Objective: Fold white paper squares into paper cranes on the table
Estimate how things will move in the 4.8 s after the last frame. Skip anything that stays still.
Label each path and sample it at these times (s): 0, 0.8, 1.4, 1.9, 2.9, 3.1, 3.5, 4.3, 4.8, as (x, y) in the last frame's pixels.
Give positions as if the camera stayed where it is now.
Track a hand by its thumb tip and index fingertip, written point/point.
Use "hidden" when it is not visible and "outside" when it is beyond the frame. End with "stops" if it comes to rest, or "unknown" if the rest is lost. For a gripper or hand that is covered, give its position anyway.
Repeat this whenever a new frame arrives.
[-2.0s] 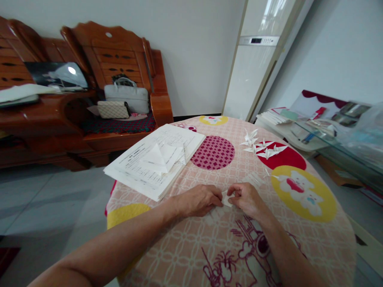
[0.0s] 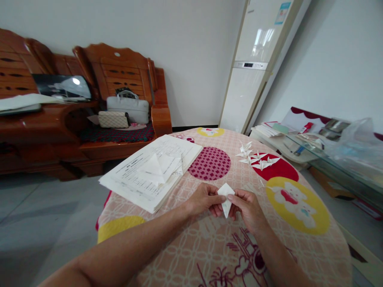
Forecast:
folded white paper: (226, 199) (225, 203) (225, 207) (228, 210) (228, 208) (227, 207) stops
left hand: (230, 198)/(224, 205) (227, 197)/(223, 196) (223, 196)/(221, 200) (225, 203)/(232, 200) (223, 205)/(231, 202) (223, 207)/(231, 203) (221, 188)/(222, 197) (226, 196)/(220, 203) (227, 195)/(224, 199)

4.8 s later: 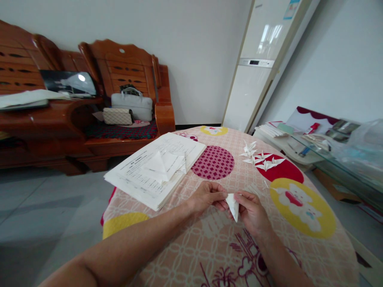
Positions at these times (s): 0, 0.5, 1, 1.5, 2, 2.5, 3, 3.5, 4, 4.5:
folded white paper: (233, 205) (232, 202) (230, 205) (229, 208) (229, 208) (229, 207) (227, 210) (224, 205) stops
left hand: (232, 195)/(228, 199) (231, 194)/(229, 196) (230, 196)/(225, 200) (232, 193)/(223, 203) (232, 192)/(223, 206) (232, 191)/(223, 204) (232, 193)/(223, 207) (222, 193)/(215, 202) (222, 207)/(224, 202) (217, 205)/(222, 200)
right hand: (234, 195)/(232, 203) (232, 197)/(228, 204) (229, 200)/(225, 207) (229, 203)/(230, 213) (228, 201)/(226, 209) (229, 197)/(227, 207) (228, 205)/(226, 213) (230, 200)/(228, 202) (233, 197)/(231, 202) (233, 204)/(231, 201)

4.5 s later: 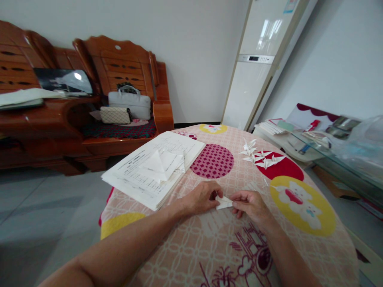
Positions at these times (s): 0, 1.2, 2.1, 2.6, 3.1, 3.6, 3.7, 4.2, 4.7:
left hand: (216, 204)/(222, 199) (216, 202)/(222, 196) (215, 200)/(223, 189) (214, 200)/(223, 204) (220, 212)/(223, 212) (219, 212)/(226, 204) (218, 211)/(227, 202) (217, 206)/(225, 198) (218, 203)/(224, 196)
right hand: (232, 203)/(230, 200) (229, 199)/(228, 199) (232, 198)/(227, 198) (231, 199)/(226, 198) (231, 198)/(227, 198) (233, 204)/(226, 199) (233, 205)/(226, 199) (233, 206)/(225, 198) (229, 202)/(224, 196)

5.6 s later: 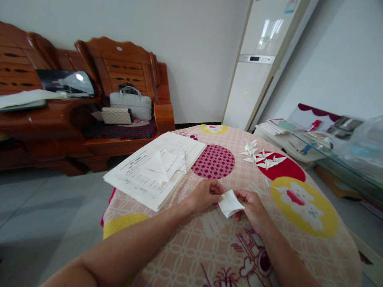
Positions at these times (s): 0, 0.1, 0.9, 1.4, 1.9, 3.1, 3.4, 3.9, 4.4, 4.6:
folded white paper: (230, 204) (230, 205) (229, 209) (228, 211) (226, 210) (231, 211) (230, 210) (227, 213) (225, 216) (223, 216)
left hand: (223, 201)/(223, 195) (224, 201)/(222, 194) (225, 201)/(225, 191) (225, 202)/(226, 191) (222, 202)/(224, 192) (220, 213)/(240, 192) (220, 211)/(240, 193) (219, 211)/(228, 213) (215, 213)/(225, 219) (216, 214)/(222, 221)
right hand: (231, 198)/(226, 198) (230, 199)/(225, 199) (228, 198)/(224, 197) (227, 199)/(225, 202) (226, 201)/(224, 208) (235, 208)/(229, 208) (236, 211)/(228, 210) (234, 210)/(229, 213) (232, 223)/(228, 223) (229, 223)/(225, 219)

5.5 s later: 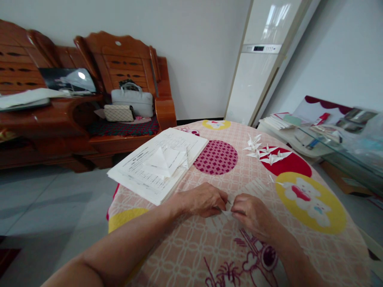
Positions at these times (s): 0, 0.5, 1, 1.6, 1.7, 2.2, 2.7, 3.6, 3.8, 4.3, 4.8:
folded white paper: (228, 210) (227, 208) (227, 208) (228, 207) (228, 207) (230, 208) (232, 208) (225, 208) (221, 206) (222, 207) (223, 209)
left hand: (219, 212)/(218, 217) (218, 209)/(223, 212) (218, 208)/(222, 209) (223, 207)/(224, 202) (223, 207)/(223, 203) (223, 209)/(230, 210) (223, 209)/(226, 213) (219, 210)/(227, 211) (215, 210)/(222, 204) (217, 199)/(216, 201) (217, 202)/(221, 202)
right hand: (236, 212)/(236, 221) (239, 209)/(238, 218) (238, 209)/(231, 206) (235, 210)/(232, 209) (235, 209)/(232, 208) (239, 210)/(233, 207) (243, 204)/(243, 207) (228, 202)/(227, 202) (225, 204)/(224, 202) stops

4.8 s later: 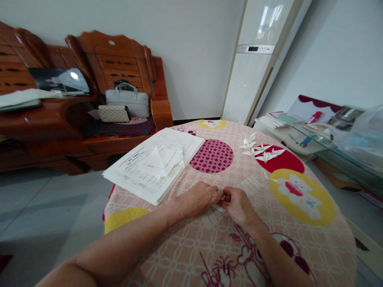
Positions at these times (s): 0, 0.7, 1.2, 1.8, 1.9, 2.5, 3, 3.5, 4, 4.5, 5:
folded white paper: (219, 206) (216, 204) (214, 202) (212, 202) (212, 201) (218, 202) (225, 203) (226, 191) (225, 191) (226, 191) (226, 194)
left hand: (213, 200)/(217, 200) (217, 200)/(219, 195) (202, 198)/(209, 199) (204, 199)/(204, 202) (207, 197)/(203, 204) (218, 201)/(212, 201) (221, 198)/(217, 198) (228, 191)/(219, 192) (225, 185)/(221, 193) (226, 183)/(223, 184) (224, 184)/(220, 192)
right hand: (219, 201)/(219, 202) (224, 201)/(221, 202) (219, 203)/(216, 201) (218, 204)/(213, 205) (218, 204)/(213, 204) (222, 203)/(222, 203) (226, 203)/(227, 202) (228, 191)/(229, 199) (226, 188)/(222, 196) (226, 188)/(223, 196) (224, 190)/(225, 199)

